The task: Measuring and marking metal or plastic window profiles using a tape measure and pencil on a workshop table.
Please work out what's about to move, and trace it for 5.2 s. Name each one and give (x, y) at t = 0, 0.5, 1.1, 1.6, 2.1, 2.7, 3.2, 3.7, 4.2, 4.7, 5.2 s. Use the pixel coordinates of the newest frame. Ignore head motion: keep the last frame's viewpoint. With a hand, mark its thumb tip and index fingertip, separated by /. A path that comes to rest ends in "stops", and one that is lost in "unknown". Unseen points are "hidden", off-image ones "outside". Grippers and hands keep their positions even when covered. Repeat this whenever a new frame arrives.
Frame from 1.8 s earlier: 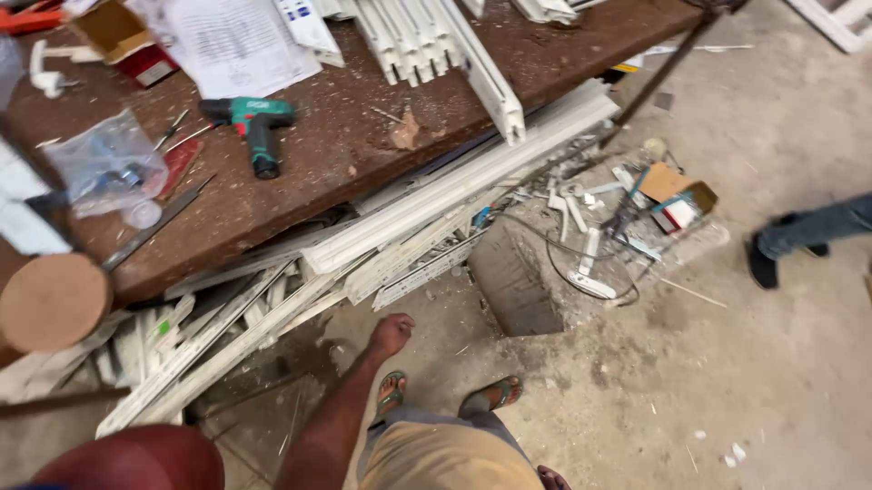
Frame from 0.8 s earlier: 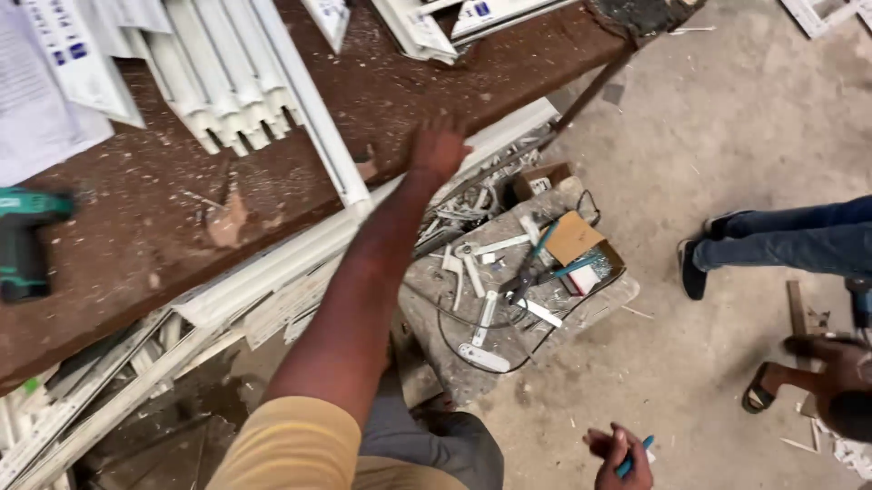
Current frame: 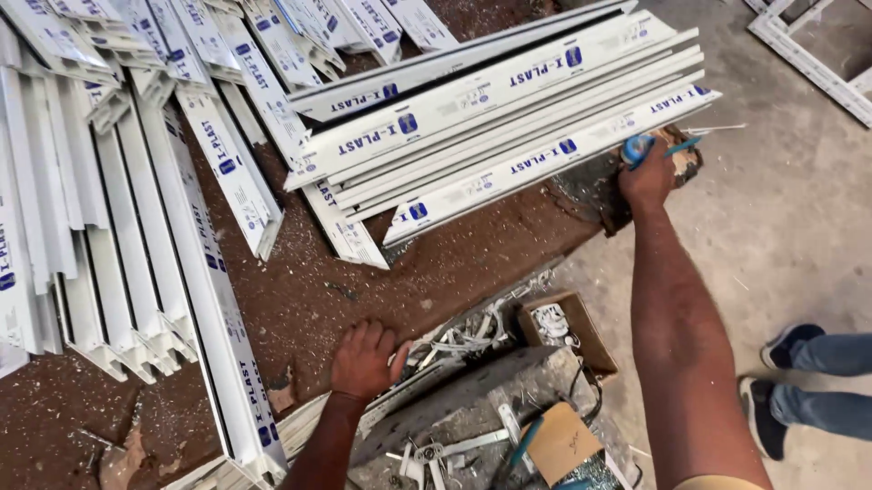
blue tape measure: (638, 148) (153, 212) (343, 362) (353, 470) (335, 392) (339, 488) (366, 410) (296, 402) outside outside outside
teal pen: (677, 147) (191, 165) (315, 358) (339, 464) (337, 425) (327, 486) (334, 391) (277, 332) outside outside outside
left hand: (407, 343)/(390, 338) (293, 406)/(293, 427) (537, 260)/(532, 238) (464, 338)/(452, 343) (385, 359)/(366, 385) (360, 464)/(342, 453) (378, 429)/(378, 440) outside outside outside outside
right hand: (618, 158)/(655, 128) (192, 184)/(182, 187) (334, 356)/(338, 345) (349, 445)/(355, 437) (349, 406)/(350, 401) (349, 433)/(359, 472) (364, 386)/(372, 375) (312, 323)/(305, 324) outside outside outside

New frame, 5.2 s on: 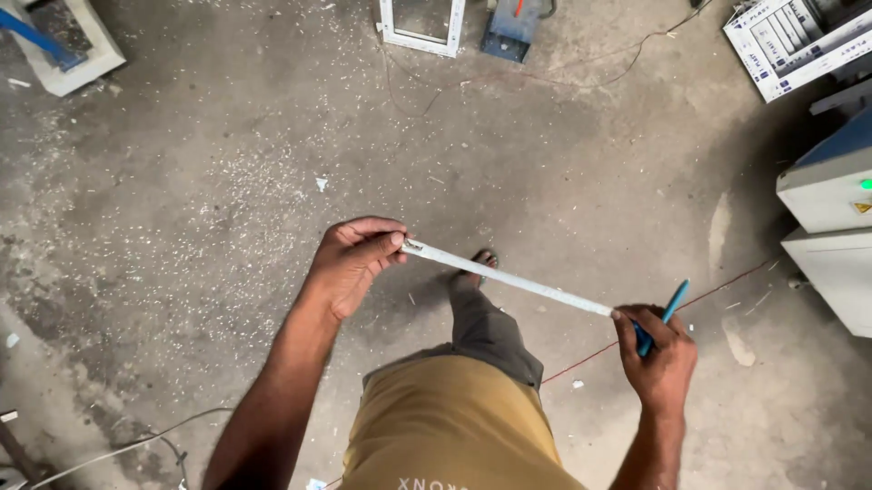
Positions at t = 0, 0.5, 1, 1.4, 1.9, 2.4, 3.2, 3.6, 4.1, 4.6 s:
blue tape measure: (639, 335) (698, 158) outside outside outside outside outside outside outside outside
teal pen: (666, 314) (729, 128) (769, 1) outside outside outside outside outside outside outside
left hand: (397, 239)/(404, 231) (462, 80)/(471, 82) outside outside outside outside outside outside outside outside
right hand: (616, 306)/(620, 304) (677, 143)/(678, 139) (708, 23)/(714, 18) outside outside outside outside outside outside outside

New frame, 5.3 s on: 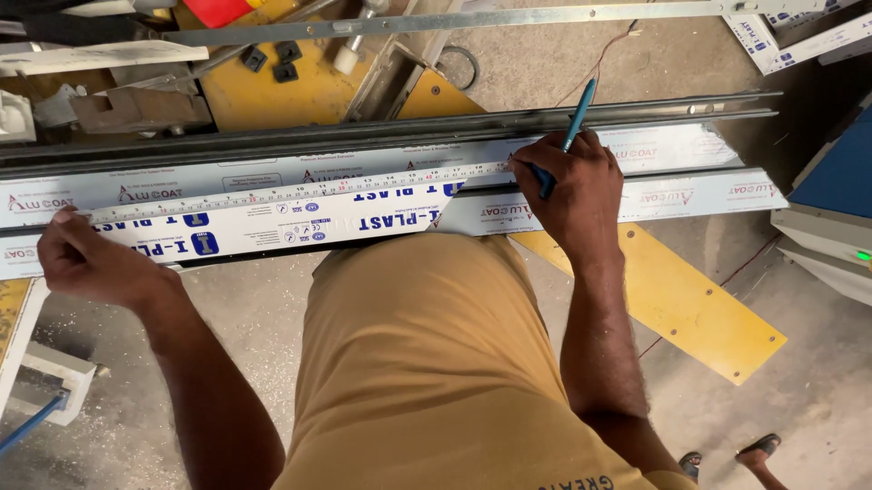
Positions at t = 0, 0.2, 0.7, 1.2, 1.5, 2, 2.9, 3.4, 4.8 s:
left hand: (66, 221)/(89, 221) (61, 217)/(91, 224) (61, 212)/(94, 225) (58, 205)/(90, 222) (62, 207)/(95, 224) (62, 206)/(97, 226) (60, 203)/(92, 219) stops

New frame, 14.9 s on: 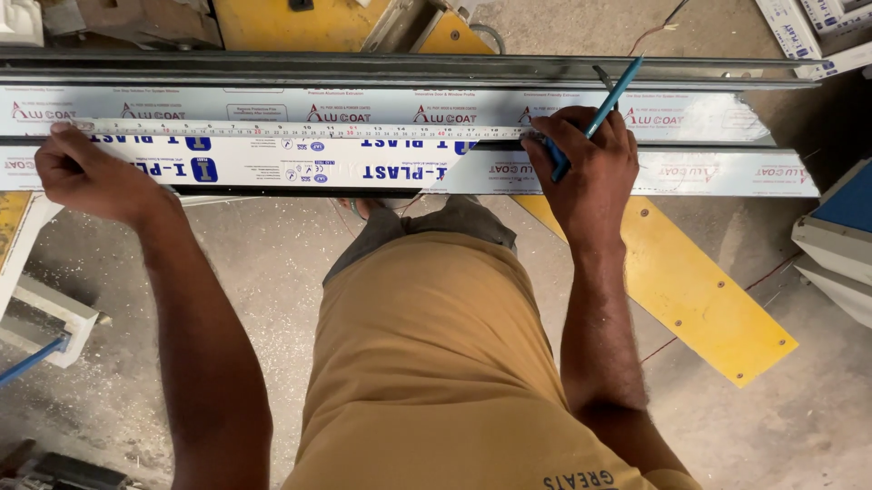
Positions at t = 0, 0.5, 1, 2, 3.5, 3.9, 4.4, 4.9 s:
blue tape measure: (553, 152) (553, 152) (538, 152) (511, 141) (482, 123) (493, 126) (500, 137) (491, 127)
teal pen: (612, 101) (613, 102) (596, 101) (554, 85) (566, 66) (558, 68) (554, 78) (560, 71)
left hand: (58, 130)/(92, 156) (59, 123)/(93, 147) (67, 114)/(98, 137) (68, 114)/(98, 136) (95, 125)/(99, 114) (110, 134)/(92, 116) (98, 136)/(79, 118) (103, 131)/(86, 113)
right hand: (529, 142)/(539, 126) (526, 143)/(538, 127) (515, 148)/(527, 126) (483, 140)/(490, 118) (499, 119)/(500, 105) (489, 118)/(493, 102) (481, 127)/(489, 110) (489, 121)/(496, 103)

